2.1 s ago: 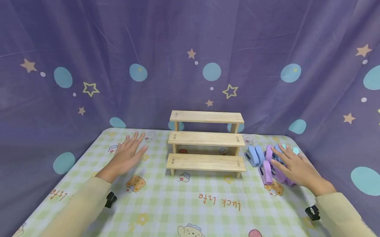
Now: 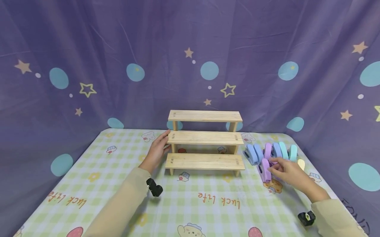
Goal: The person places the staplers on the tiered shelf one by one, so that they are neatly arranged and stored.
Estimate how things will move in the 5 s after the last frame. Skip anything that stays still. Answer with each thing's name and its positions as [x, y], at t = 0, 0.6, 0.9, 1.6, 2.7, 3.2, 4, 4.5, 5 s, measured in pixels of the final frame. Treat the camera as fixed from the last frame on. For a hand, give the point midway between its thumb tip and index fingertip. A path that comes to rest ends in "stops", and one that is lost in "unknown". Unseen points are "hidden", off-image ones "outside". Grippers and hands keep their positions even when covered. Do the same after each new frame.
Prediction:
purple mini stapler: [265, 170] [265, 171] [265, 171] [266, 162] [228, 131] [208, 118] [193, 108] [190, 108] [189, 109]
right hand: [263, 165] [261, 173] [261, 175] [263, 166] [225, 134] [205, 121] [189, 111] [186, 111] [186, 112]

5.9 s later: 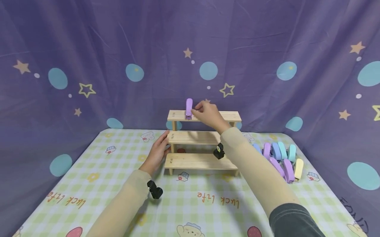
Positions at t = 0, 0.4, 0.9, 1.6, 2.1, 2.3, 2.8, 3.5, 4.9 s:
purple mini stapler: [277, 167] [277, 167] [277, 167] [277, 167] [277, 167] [277, 167] [273, 168] [272, 168] [269, 150]
right hand: [190, 111] [200, 114] [221, 122] [251, 143] [266, 157] [270, 161] [271, 166] [270, 171] [266, 151]

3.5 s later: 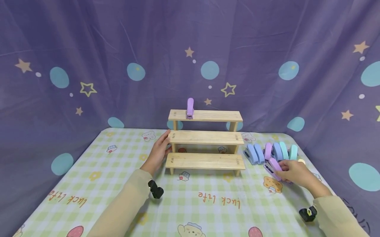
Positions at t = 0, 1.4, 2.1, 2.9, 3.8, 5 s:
purple mini stapler: [274, 169] [271, 150] [250, 132] [222, 113] [209, 108] [206, 109]
right hand: [272, 171] [267, 151] [246, 134] [218, 114] [205, 109] [202, 109]

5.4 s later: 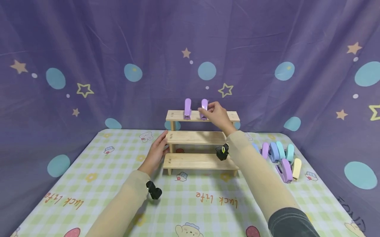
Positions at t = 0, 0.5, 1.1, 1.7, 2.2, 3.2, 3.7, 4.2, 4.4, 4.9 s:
right hand: [199, 108] [208, 113] [228, 126] [259, 141] [276, 152] [284, 166] [279, 170] [279, 172] stops

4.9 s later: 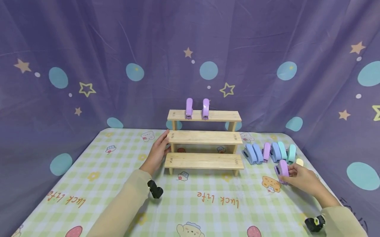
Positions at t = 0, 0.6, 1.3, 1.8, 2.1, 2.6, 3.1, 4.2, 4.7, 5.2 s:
purple mini stapler: [282, 171] [282, 166] [274, 149] [260, 134] [250, 126] [236, 113] [226, 107] [222, 109] stops
right hand: [279, 173] [278, 168] [269, 151] [256, 137] [247, 129] [232, 117] [221, 110] stops

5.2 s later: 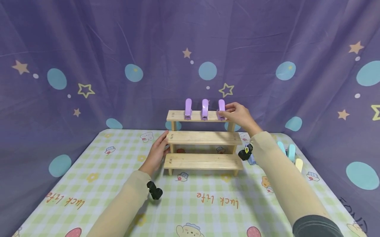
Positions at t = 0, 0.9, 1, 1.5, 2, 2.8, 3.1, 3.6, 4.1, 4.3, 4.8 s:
right hand: [218, 110] [242, 122] [246, 125] [265, 140] [284, 152] [296, 164] [294, 167] [293, 169] [294, 169] [294, 167] [289, 160]

